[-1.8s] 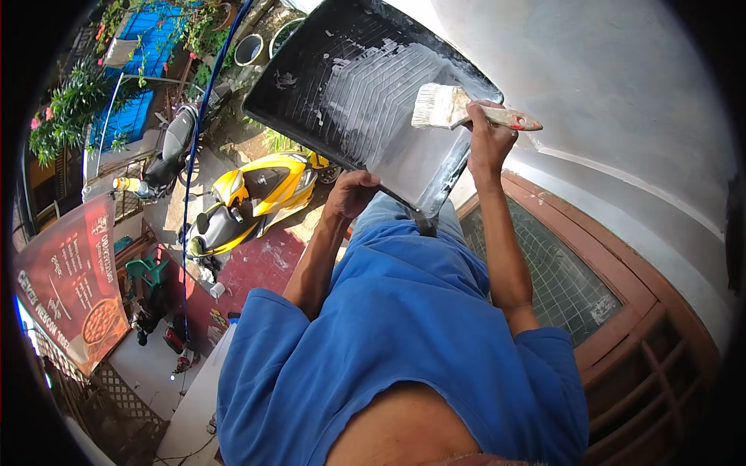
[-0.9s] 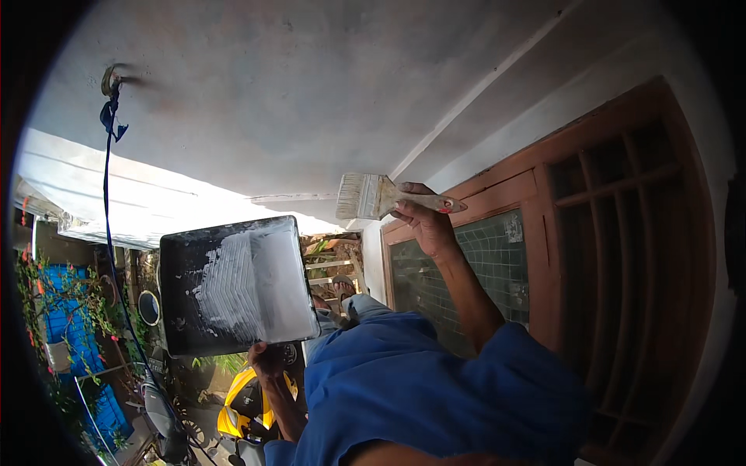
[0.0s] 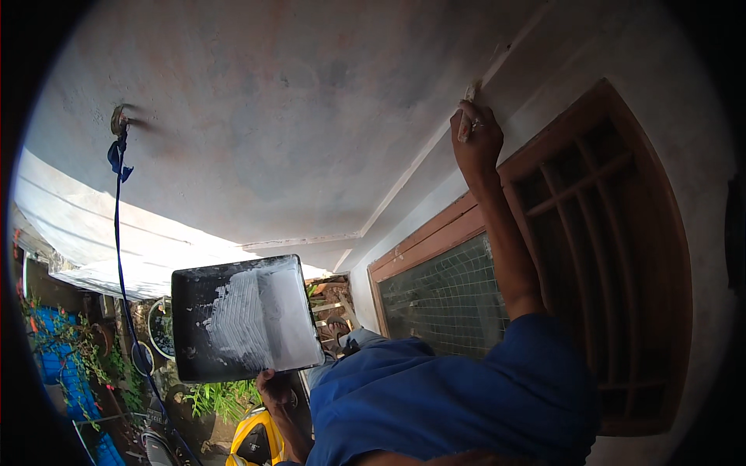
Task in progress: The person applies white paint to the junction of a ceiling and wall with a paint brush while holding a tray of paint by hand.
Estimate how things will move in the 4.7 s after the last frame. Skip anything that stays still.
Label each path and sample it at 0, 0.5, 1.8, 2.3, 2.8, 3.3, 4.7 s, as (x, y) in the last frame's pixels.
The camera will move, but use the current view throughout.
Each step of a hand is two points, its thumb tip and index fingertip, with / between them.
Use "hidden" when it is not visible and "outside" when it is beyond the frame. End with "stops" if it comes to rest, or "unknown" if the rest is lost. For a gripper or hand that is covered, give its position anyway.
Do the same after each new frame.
wooden-handled paint brush: (467, 113) (565, 40) (502, 101) (487, 127) (416, 183) (490, 113) (302, 306)
left hand: (268, 372)/(271, 350) (269, 374)/(271, 350) (270, 368)/(274, 343) (270, 372)/(272, 350) (270, 374)/(273, 352) (270, 374)/(272, 353) (286, 369)/(288, 367)
right hand: (459, 111)/(463, 104) (556, 29)/(562, 23) (494, 94)/(501, 88) (482, 119)/(486, 113) (411, 178)/(415, 168) (485, 101)/(488, 93) (297, 303)/(298, 300)

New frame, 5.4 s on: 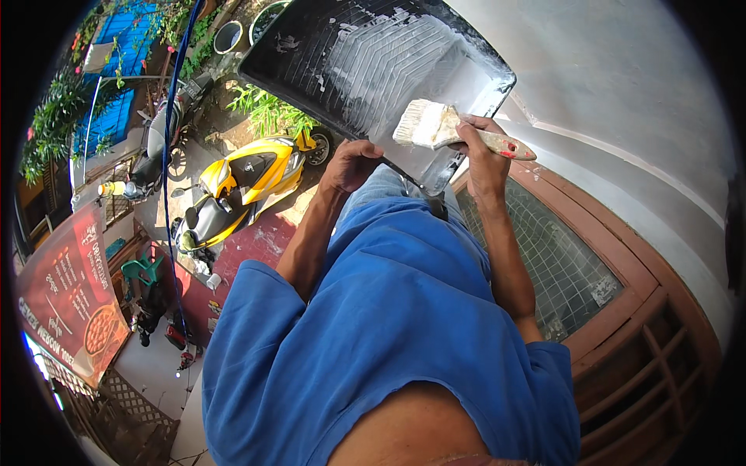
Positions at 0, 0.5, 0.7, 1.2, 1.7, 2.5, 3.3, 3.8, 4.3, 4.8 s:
black paint tray: (382, 79) (388, 70) (385, 69) (391, 66) (389, 67) (385, 70) (389, 70) (387, 72) (387, 73) (371, 80)
wooden-handled paint brush: (455, 130) (551, 150) (617, 188) (624, 161) (680, 209) (599, 151) (588, 149) (631, 169) (687, 194) (588, 133)
left hand: (369, 149)/(382, 144) (355, 144)/(378, 126) (346, 139)/(369, 126) (348, 137)/(373, 122) (346, 136)/(372, 122) (343, 139)/(366, 121) (345, 138)/(373, 124) (341, 139)/(368, 129) (343, 140)/(369, 131) (335, 144)/(358, 136)
right hand: (462, 123)/(462, 117) (571, 169)/(572, 155) (612, 191)/(623, 188) (616, 153)/(628, 154) (676, 197)/(684, 199) (590, 145)/(601, 143) (579, 149)/(588, 143) (624, 166)/(634, 164) (683, 187)/(690, 182) (576, 128)/(586, 124)

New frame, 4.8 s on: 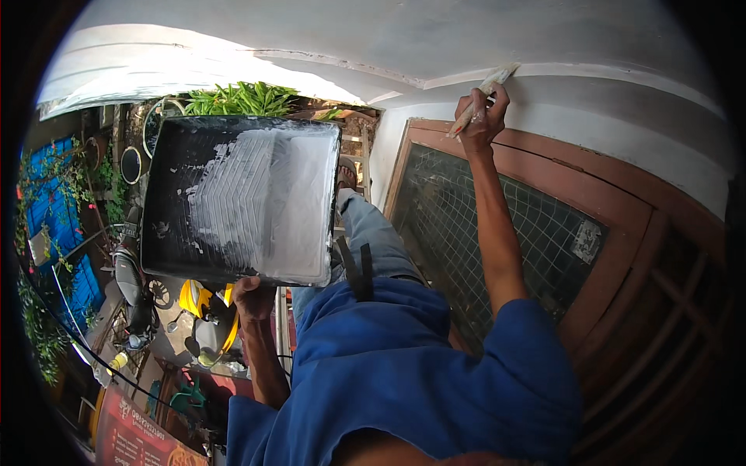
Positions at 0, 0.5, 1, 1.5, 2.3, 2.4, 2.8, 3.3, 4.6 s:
wooden-handled paint brush: (481, 97) (477, 92) (641, 161) (461, 144) (452, 144) (437, 143) (470, 142) (631, 148) (548, 174)
left hand: (250, 281)/(265, 253) (250, 280)/(263, 252) (255, 273)/(267, 240) (254, 275)/(262, 239) (253, 275)/(265, 239) (251, 275)/(264, 240) (252, 271)/(264, 236) (252, 268)/(265, 226) (254, 269)/(270, 230)
right hand: (466, 98)/(473, 90) (465, 95)/(472, 90) (624, 150)/(639, 149) (469, 138)/(470, 137) (452, 154)/(446, 139) (435, 156)/(433, 147) (461, 161)/(455, 155) (618, 168)/(606, 148) (553, 190)/(543, 194)

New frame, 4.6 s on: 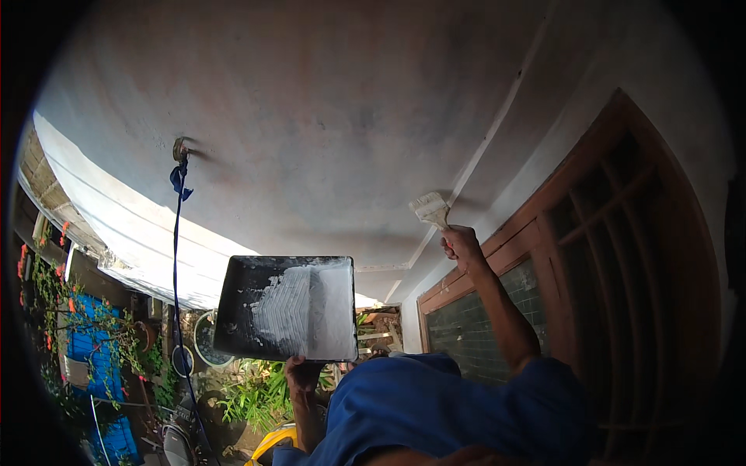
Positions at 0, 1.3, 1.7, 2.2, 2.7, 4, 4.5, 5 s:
black paint tray: (288, 309) (288, 305) (286, 303) (281, 311) (286, 321) (281, 317) (280, 318) (278, 323)
wooden-handled paint brush: (436, 218) (381, 267) (363, 250) (344, 256) (334, 265) (320, 290) (339, 277) (378, 168)
left hand: (299, 359)/(310, 339) (306, 356)/(317, 338) (308, 353)/(318, 340) (310, 357)/(317, 349) (319, 354)/(321, 355) (323, 352)/(325, 352) (314, 361)/(320, 356) (307, 363)/(313, 347)
right hand: (447, 223)/(444, 230) (373, 278)/(372, 267) (373, 232)/(374, 235) (348, 251)/(347, 243) (327, 269)/(332, 259) (314, 291)/(318, 284) (347, 266)/(342, 262) (379, 169)/(379, 160)

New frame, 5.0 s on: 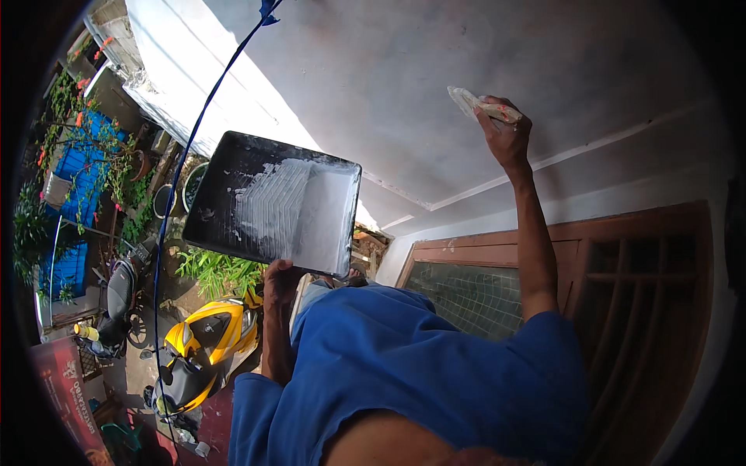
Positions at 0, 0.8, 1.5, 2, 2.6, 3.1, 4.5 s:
wooden-handled paint brush: (481, 106) (491, 72) (578, 28) (506, 123) (523, 71) hidden (443, 131)
right hand: (482, 107)/(487, 98) (495, 82)/(494, 70) (568, 46)/(573, 31) (518, 127)/(517, 118) (530, 85)/(531, 69) unknown

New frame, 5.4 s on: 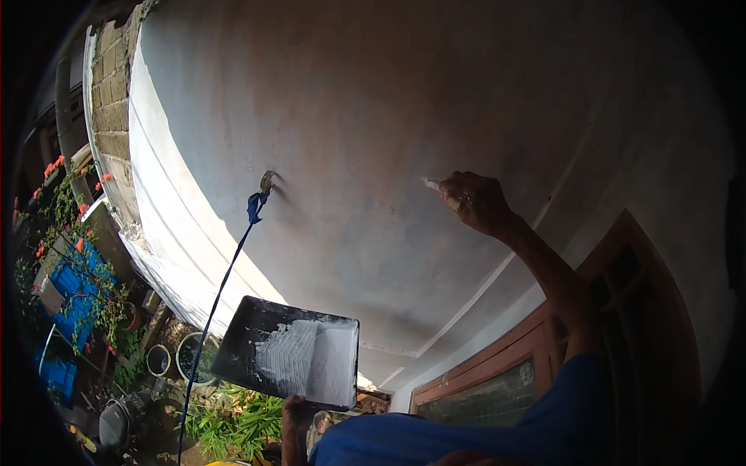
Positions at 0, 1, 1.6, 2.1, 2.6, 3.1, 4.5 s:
wooden-handled paint brush: (443, 190) (361, 313) (333, 328) (328, 342) (336, 367) (334, 374) (460, 117)
left hand: (297, 400)/(310, 386) (302, 401)/(307, 401) (309, 402)/(310, 404) (305, 406)/(312, 401) (306, 405)/(315, 398) (309, 404)/(314, 402) (304, 400)/(313, 389)
right hand: (449, 196)/(448, 188) (356, 310)/(361, 304) (328, 328)/(332, 325) (323, 345)/(326, 341) (331, 364)/(336, 362) (335, 369)/(338, 367) (467, 117)/(460, 100)

